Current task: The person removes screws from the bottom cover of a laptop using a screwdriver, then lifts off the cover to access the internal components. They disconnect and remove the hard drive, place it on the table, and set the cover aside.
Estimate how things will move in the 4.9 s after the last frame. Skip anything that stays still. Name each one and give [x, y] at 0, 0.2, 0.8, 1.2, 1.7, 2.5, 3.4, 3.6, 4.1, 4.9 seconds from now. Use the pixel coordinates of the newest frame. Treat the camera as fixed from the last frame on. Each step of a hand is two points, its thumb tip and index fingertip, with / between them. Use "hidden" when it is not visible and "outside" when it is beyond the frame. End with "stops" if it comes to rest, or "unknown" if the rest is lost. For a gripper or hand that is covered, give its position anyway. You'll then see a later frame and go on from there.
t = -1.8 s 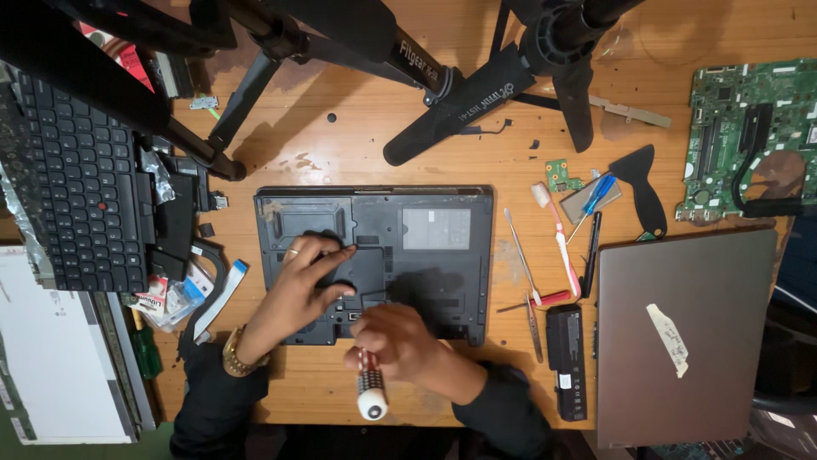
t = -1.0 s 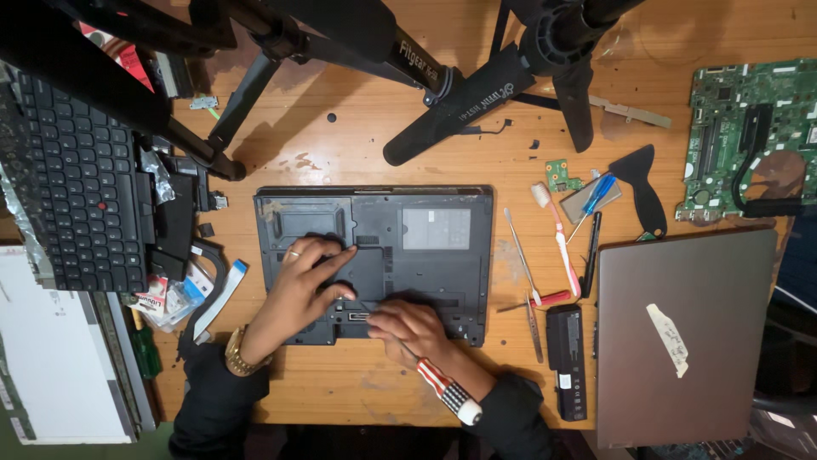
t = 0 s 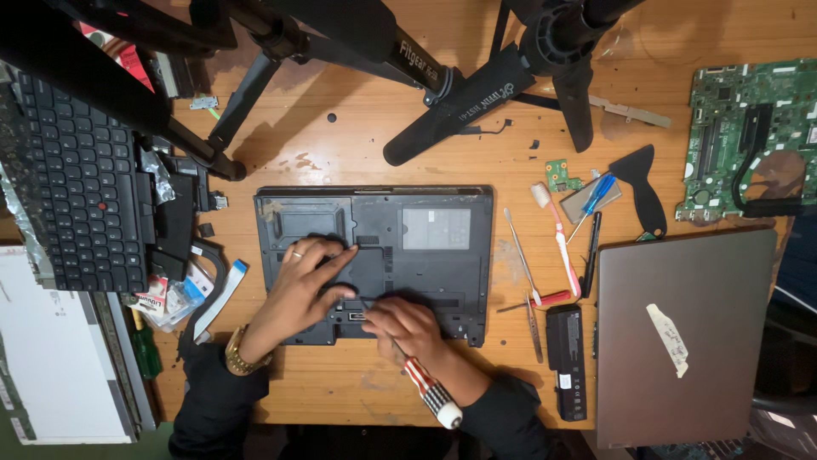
screwdriver with stars-and-stripes handle: [415, 371] [425, 348] [425, 323] [424, 320] [422, 205] [417, 195] [372, 308] [395, 279] [355, 314] [356, 311]
left hand: [353, 295]/[355, 249] [353, 287]/[352, 246] [353, 289]/[353, 251] [353, 289]/[352, 252] [353, 291]/[353, 251] [358, 292]/[354, 250] [356, 291]/[352, 250] [356, 290]/[348, 246] [353, 287]/[331, 238] [327, 261]/[318, 246]
right hand: [365, 323]/[373, 317] [371, 326]/[371, 309] [382, 272]/[375, 264] [377, 272]/[373, 267] [382, 244]/[375, 236] [384, 238]/[376, 228] [354, 271]/[359, 264] [356, 266]/[359, 257] [351, 269]/[360, 267] [346, 289]/[353, 287]

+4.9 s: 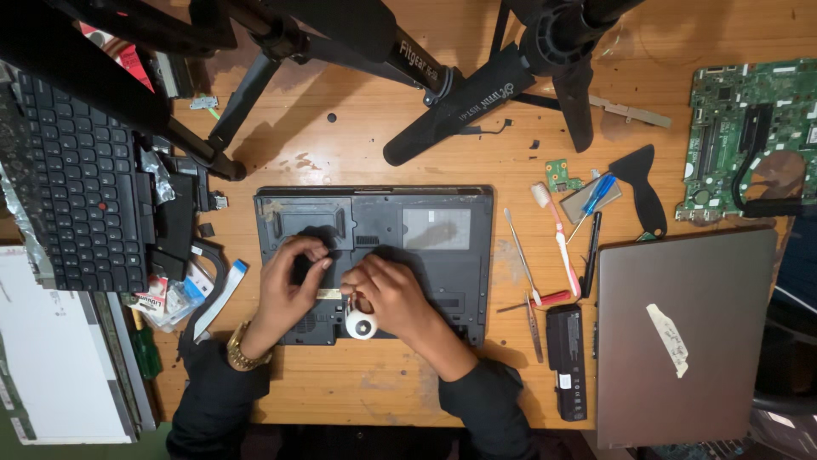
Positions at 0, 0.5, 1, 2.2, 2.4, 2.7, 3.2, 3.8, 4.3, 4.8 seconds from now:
screwdriver with stars-and-stripes handle: [356, 310] [328, 351] [320, 349] [310, 336] [310, 334] [308, 334] [313, 336] [311, 345] [312, 345] [381, 349]
left hand: [326, 260]/[317, 245] [329, 299]/[319, 268] [347, 332]/[336, 311] [344, 321]/[338, 297] [336, 302]/[336, 294] [345, 311]/[339, 292] [343, 311]/[333, 296] [330, 326]/[338, 304] [338, 317]/[341, 302] [354, 307]/[351, 291]
right hand: [346, 288]/[353, 286] [341, 295]/[349, 297] [344, 296]/[351, 293] [347, 291]/[358, 289] [342, 290]/[353, 283] [346, 289]/[356, 286] [343, 291]/[341, 288] [341, 356]/[335, 304] [330, 330]/[300, 342] [348, 338]/[353, 323]

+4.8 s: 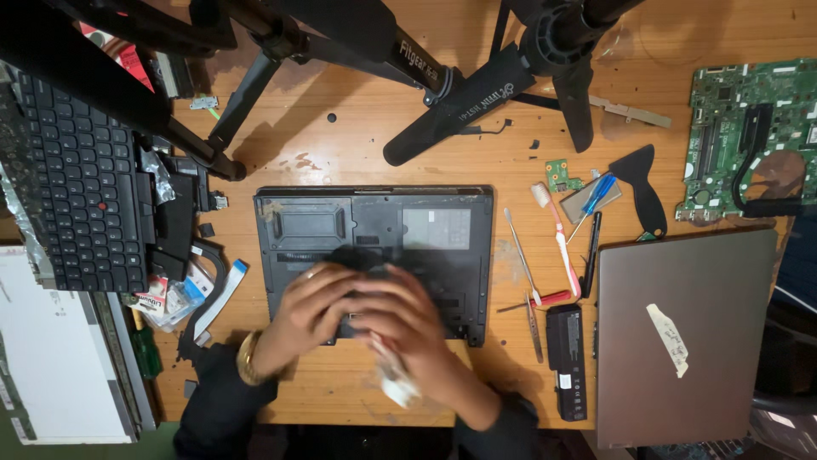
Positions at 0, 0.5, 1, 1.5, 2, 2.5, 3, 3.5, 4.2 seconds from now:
screwdriver with stars-and-stripes handle: [382, 349] [482, 365] [491, 346] [491, 343] [491, 337] [479, 359] [332, 342] [252, 288] [208, 291]
left hand: [355, 307]/[352, 291] [363, 344]/[359, 315] [369, 356]/[367, 325] [363, 345]/[363, 311] [362, 343]/[354, 312] [338, 338]/[342, 321] [280, 272]/[255, 245] [285, 275]/[257, 231] [286, 265]/[259, 236]
right hand: [348, 339]/[354, 324] [452, 368]/[453, 339] [471, 354]/[463, 327] [472, 350]/[460, 325] [472, 347]/[460, 322] [447, 341]/[453, 337] [311, 330]/[317, 320] [261, 270]/[273, 263] [242, 272]/[236, 270]

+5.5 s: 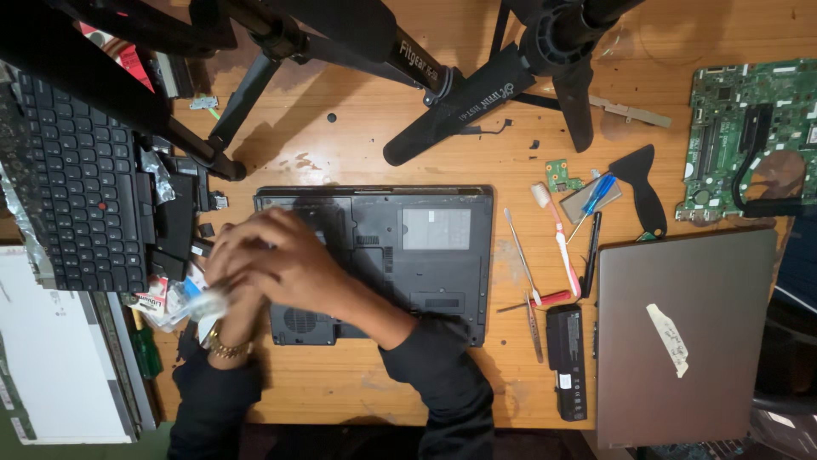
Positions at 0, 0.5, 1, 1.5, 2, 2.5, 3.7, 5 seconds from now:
screwdriver with stars-and-stripes handle: [222, 291] [232, 294] [196, 289] [202, 303] [208, 291] [219, 235] [215, 232] [202, 236]
left hand: [268, 254]/[248, 239] [277, 254]/[268, 248] [259, 260]/[256, 252] [263, 254]/[254, 250] [263, 260]/[256, 251] [240, 214]/[236, 204] [246, 214]/[239, 203] [259, 208]/[256, 199]
right hand: [237, 275]/[233, 270] [248, 275]/[234, 257] [240, 276]/[230, 263] [239, 283]/[227, 280] [240, 276]/[236, 268] [253, 221]/[239, 218] [245, 216]/[233, 212] [240, 223]/[227, 206]

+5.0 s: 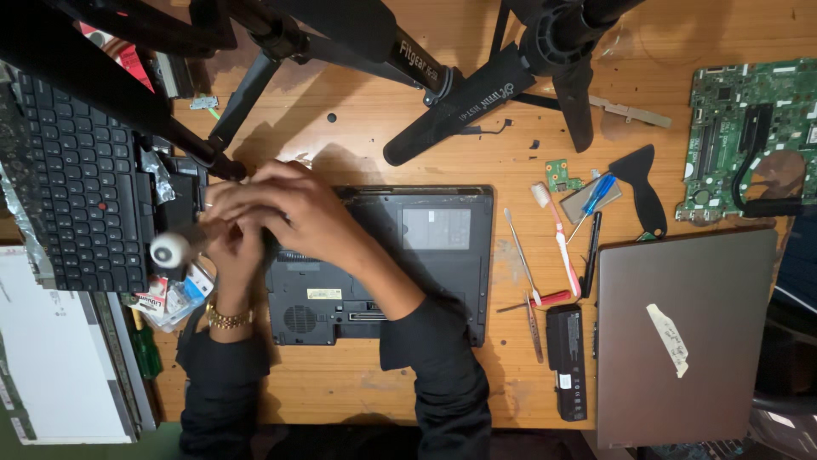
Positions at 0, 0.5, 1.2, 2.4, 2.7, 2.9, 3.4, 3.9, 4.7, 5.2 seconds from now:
screwdriver with stars-and-stripes handle: [202, 235] [201, 220] [197, 251] [171, 285] [112, 310] [124, 296] [130, 284] [133, 284] [194, 265] [346, 337]
black plastic hard drive cover: hidden hidden hidden hidden hidden hidden [334, 209] [280, 237] [475, 249] [474, 250]
left hand: [259, 207]/[256, 198] [255, 210]/[251, 200] [258, 206]/[241, 210] [232, 233]/[235, 227] [201, 265]/[201, 257] [204, 257]/[203, 252] [212, 249]/[211, 246] [214, 250]/[214, 246] [213, 279]/[220, 263] [305, 324]/[305, 316]
right hand: [240, 222]/[227, 205] [241, 212]/[234, 202] [243, 229]/[231, 223] [230, 252]/[212, 245] [246, 250]/[250, 200] [275, 257]/[256, 202] [267, 237]/[249, 211] [257, 252]/[250, 228] [402, 254]/[420, 212] [334, 344]/[324, 313]

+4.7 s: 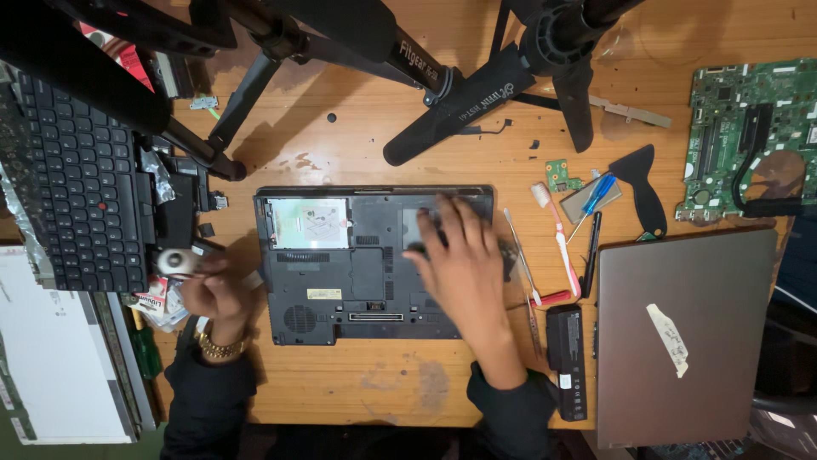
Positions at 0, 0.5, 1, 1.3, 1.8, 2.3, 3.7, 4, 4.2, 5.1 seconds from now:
screwdriver with stars-and-stripes handle: [194, 266] [346, 338] [330, 307] [320, 269] [316, 272] [324, 261] [311, 259] [326, 264] [303, 274] [219, 278]
left hand: [213, 279]/[220, 264] [305, 324]/[305, 317] [329, 262]/[337, 255] [339, 240]/[340, 228] [335, 237]/[335, 225] [347, 240]/[333, 240] [346, 247]/[340, 230] [347, 249]/[341, 229] [348, 240]/[340, 226] [322, 238]/[319, 230]
right hand: [402, 255]/[420, 213] [335, 344]/[324, 314] [327, 279]/[338, 270] [338, 248]/[337, 237] [334, 247]/[336, 241] [348, 239]/[331, 238] [333, 245]/[325, 239] [335, 243]/[327, 237] [329, 255]/[324, 252] [345, 230]/[345, 218]

